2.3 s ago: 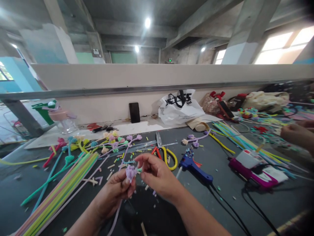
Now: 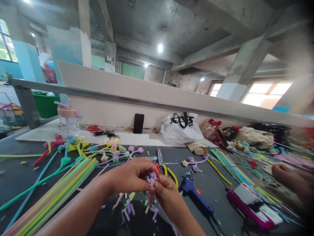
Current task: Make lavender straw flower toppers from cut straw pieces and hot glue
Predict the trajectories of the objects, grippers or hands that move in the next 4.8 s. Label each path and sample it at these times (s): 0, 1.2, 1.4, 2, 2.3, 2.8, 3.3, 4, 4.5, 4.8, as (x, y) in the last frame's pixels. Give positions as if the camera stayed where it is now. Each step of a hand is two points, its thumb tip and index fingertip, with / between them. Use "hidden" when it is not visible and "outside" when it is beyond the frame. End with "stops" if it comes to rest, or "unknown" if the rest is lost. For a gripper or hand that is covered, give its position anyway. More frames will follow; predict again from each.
lavender flower on a stem: (152, 178) (162, 172) (159, 170) (158, 171) (166, 165) (168, 175) (165, 188) (163, 187) (157, 179) (150, 187)
left hand: (153, 190)/(160, 182) (164, 186)/(166, 170) (162, 180)/(165, 174) (158, 179)/(162, 176) (152, 158)/(153, 152) (163, 170)/(164, 172) (163, 181)/(161, 187) (158, 180)/(159, 188) (156, 171)/(160, 170) (153, 180)/(156, 184)
right hand: (154, 184)/(149, 188) (163, 174)/(163, 183) (162, 175)/(160, 186) (158, 176)/(154, 188) (168, 168)/(168, 180) (172, 178)/(171, 192) (171, 189)/(170, 205) (170, 188)/(172, 204) (159, 182)/(158, 197) (152, 190)/(151, 201)

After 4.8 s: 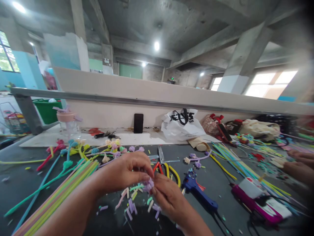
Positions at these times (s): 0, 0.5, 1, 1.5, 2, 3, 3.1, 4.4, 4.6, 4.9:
lavender flower on a stem: (149, 186) (145, 196) (150, 193) (151, 195) (157, 177) (155, 170) (155, 170) (155, 178) (156, 179) (155, 182)
left hand: (151, 179)/(154, 182) (149, 187)/(152, 193) (150, 187)/(156, 188) (152, 183)/(157, 188) (154, 196)/(163, 175) (152, 178)/(158, 160) (153, 177)/(157, 158) (155, 185)/(160, 185) (155, 186)/(160, 185) (155, 191)/(160, 189)
right hand: (152, 188)/(151, 200) (149, 198)/(153, 214) (154, 195)/(159, 214) (155, 194)/(158, 214) (160, 186)/(151, 185) (158, 177)/(155, 190) (157, 178)/(154, 190) (155, 185)/(154, 195) (161, 184)/(156, 195) (160, 188)/(155, 196)

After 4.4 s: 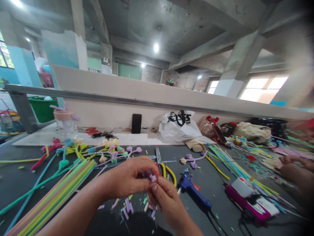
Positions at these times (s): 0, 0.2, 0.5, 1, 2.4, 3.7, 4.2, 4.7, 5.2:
lavender flower on a stem: (152, 177) (153, 178) (152, 181) (153, 182) (160, 169) (157, 168) (163, 171) (165, 170) (166, 183)
left hand: (152, 183)/(156, 184) (152, 185)/(156, 184) (152, 189)/(157, 187) (156, 195)/(164, 187) (156, 168)/(155, 174) (152, 167)/(154, 174) (154, 164)/(157, 168) (163, 178)/(166, 190) (170, 189)/(171, 206)
right hand: (152, 184)/(151, 194) (158, 183)/(153, 193) (157, 186)/(152, 195) (156, 191)/(152, 193) (162, 176)/(159, 184) (158, 176)/(155, 183) (163, 177)/(159, 182) (165, 177)/(160, 182) (158, 186)/(157, 189)

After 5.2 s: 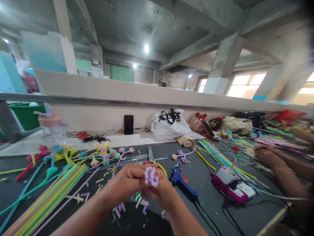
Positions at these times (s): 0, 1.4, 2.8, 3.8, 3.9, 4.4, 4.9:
lavender flower on a stem: (152, 176) (122, 170) (127, 181) (129, 175) (128, 174) stops
left hand: (154, 181)/(154, 196) (114, 175)/(120, 179) (128, 186)/(129, 195) (129, 179)/(126, 191) (125, 178)/(124, 191) (124, 180)/(126, 188) (127, 179)/(123, 190)
right hand: (144, 181)/(145, 183) (142, 163)/(138, 155) (131, 179)/(127, 175) (135, 173)/(134, 173) (135, 173)/(133, 170) (129, 180)/(129, 177) (131, 176)/(130, 178)

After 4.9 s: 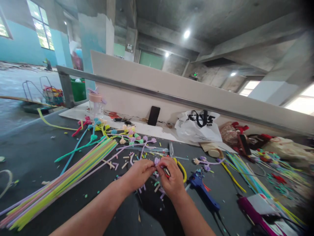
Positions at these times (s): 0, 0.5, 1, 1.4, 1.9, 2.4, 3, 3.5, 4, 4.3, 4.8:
lavender flower on a stem: (157, 162) (156, 163) (148, 151) (147, 149) (148, 153) (153, 158) (143, 149) (139, 148) (150, 157) (153, 161) (150, 152)
blue hot glue gun: (203, 190) (203, 190) (203, 190) (203, 190) (203, 190) (203, 190) (203, 190) (203, 190) (200, 186) (200, 179) (189, 179)
left hand: (154, 167)/(150, 175) (152, 168)/(147, 176) (146, 155)/(142, 164) (146, 154)/(144, 163) (149, 159)/(148, 164) (149, 163)/(149, 170) (137, 153)/(139, 155) (134, 153)/(136, 154) (142, 159)/(145, 162) (144, 163)/(146, 167) (145, 157)/(147, 163)
right hand: (159, 167)/(158, 168) (158, 167)/(156, 169) (142, 181)/(143, 181) (144, 183)/(142, 184) (158, 166)/(154, 164) (159, 165)/(155, 162) (159, 165)/(155, 162) (138, 203)/(131, 198) (209, 197)/(207, 181) (206, 189)/(204, 180) unknown

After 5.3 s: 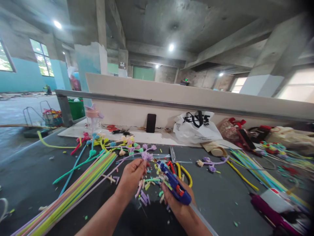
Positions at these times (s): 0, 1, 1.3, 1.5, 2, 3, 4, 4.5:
blue hot glue gun: (174, 184) (170, 183) (169, 183) (170, 183) (180, 176) (210, 199) stops
right hand: (163, 183)/(165, 188) (162, 185)/(162, 187) (163, 184)/(162, 186) (162, 184)/(162, 186) (172, 174)/(173, 175) (159, 194)/(154, 196) (148, 195)/(145, 198) (159, 171)/(156, 165)

